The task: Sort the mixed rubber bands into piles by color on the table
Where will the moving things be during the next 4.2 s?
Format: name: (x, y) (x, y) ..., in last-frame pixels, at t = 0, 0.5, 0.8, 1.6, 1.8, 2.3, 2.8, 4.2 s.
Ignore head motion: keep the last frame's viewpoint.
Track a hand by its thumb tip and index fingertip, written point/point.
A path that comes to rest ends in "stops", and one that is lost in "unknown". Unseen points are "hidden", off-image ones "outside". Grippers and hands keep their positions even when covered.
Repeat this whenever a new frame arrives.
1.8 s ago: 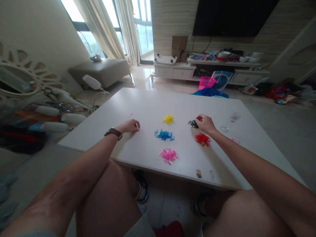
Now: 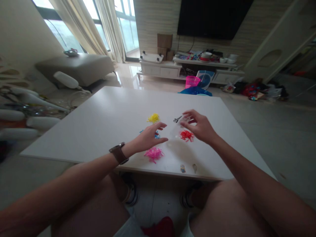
clear plastic jar: (180, 126) (166, 135) (167, 137) (169, 137) (171, 136) (176, 131) (178, 132) (174, 128)
bunch of red rubber bands: (187, 136) (185, 136) (184, 135) (179, 135) (180, 134) (185, 132) (187, 135) (182, 136)
left hand: (167, 140)/(167, 131) (167, 140)/(168, 133) (166, 142)/(168, 135) (170, 142)/(172, 135) (173, 140)/(174, 133) (180, 136)/(181, 129) (182, 136)/(183, 131) (173, 133)/(175, 127)
right hand: (181, 122)/(182, 116) (185, 136)/(181, 131) (184, 136)/(180, 137) (175, 134)/(175, 135) (176, 132)/(177, 133) (183, 127)/(182, 127) (187, 129)/(186, 128) (180, 136)/(180, 138)

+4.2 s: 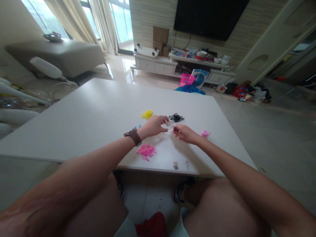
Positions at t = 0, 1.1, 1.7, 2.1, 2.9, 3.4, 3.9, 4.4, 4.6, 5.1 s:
clear plastic jar: (168, 124) (170, 128) (170, 131) (170, 130) (171, 124) (170, 125) (168, 129) (169, 130) (168, 130) (172, 127)
bunch of red rubber bands: (176, 133) (179, 133) (178, 131) (177, 130) (179, 134) (176, 133) (181, 126) (176, 129) (176, 128) (167, 135)
left hand: (167, 130)/(169, 124) (170, 133)/(171, 127) (172, 134)/(173, 128) (172, 133)/(174, 126) (173, 127)/(172, 121) (168, 130)/(170, 124) (167, 133)/(169, 127) (170, 134)/(172, 128) (171, 134)/(173, 128) (172, 130)/(172, 125)
right hand: (175, 133)/(174, 135) (183, 133)/(181, 134) (177, 129)/(176, 128) (178, 125)/(176, 127) (181, 134)/(181, 126) (177, 133)/(175, 133) (181, 125)/(180, 125) (176, 128)/(175, 130) (176, 127)/(175, 126) (180, 119)/(179, 120)

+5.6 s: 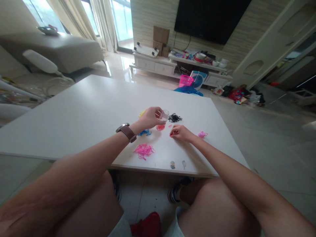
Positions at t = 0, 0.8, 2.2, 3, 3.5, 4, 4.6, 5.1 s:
clear plastic jar: (162, 119) (164, 127) (165, 122) stops
bunch of red rubber bands: (160, 127) (169, 127) (181, 136) (181, 137) (181, 135) (177, 133) stops
left hand: (165, 123)/(163, 117) (165, 132)/(167, 126) (163, 127)/(165, 121) stops
right hand: (171, 136)/(170, 136) (172, 125)/(171, 126) (181, 132)/(179, 133) (185, 136)/(186, 137) (184, 135)/(183, 136) (180, 134)/(179, 136) (180, 130)/(179, 132) (178, 131)/(177, 134)

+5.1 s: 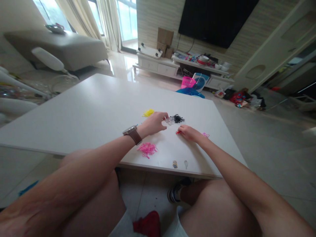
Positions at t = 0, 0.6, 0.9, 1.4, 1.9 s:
clear plastic jar: (169, 122) (169, 127) (167, 128) (165, 121) (154, 111)
bunch of red rubber bands: (178, 132) (178, 125) (172, 128) (163, 129) (153, 119)
left hand: (165, 127)/(168, 122) (165, 131)/(168, 125) (166, 131)/(169, 125) (166, 125)/(167, 120) (157, 114)/(155, 109)
right hand: (180, 132)/(180, 134) (181, 127)/(179, 128) (175, 128)/(174, 128) (179, 120)/(179, 120) (161, 146)/(160, 143)

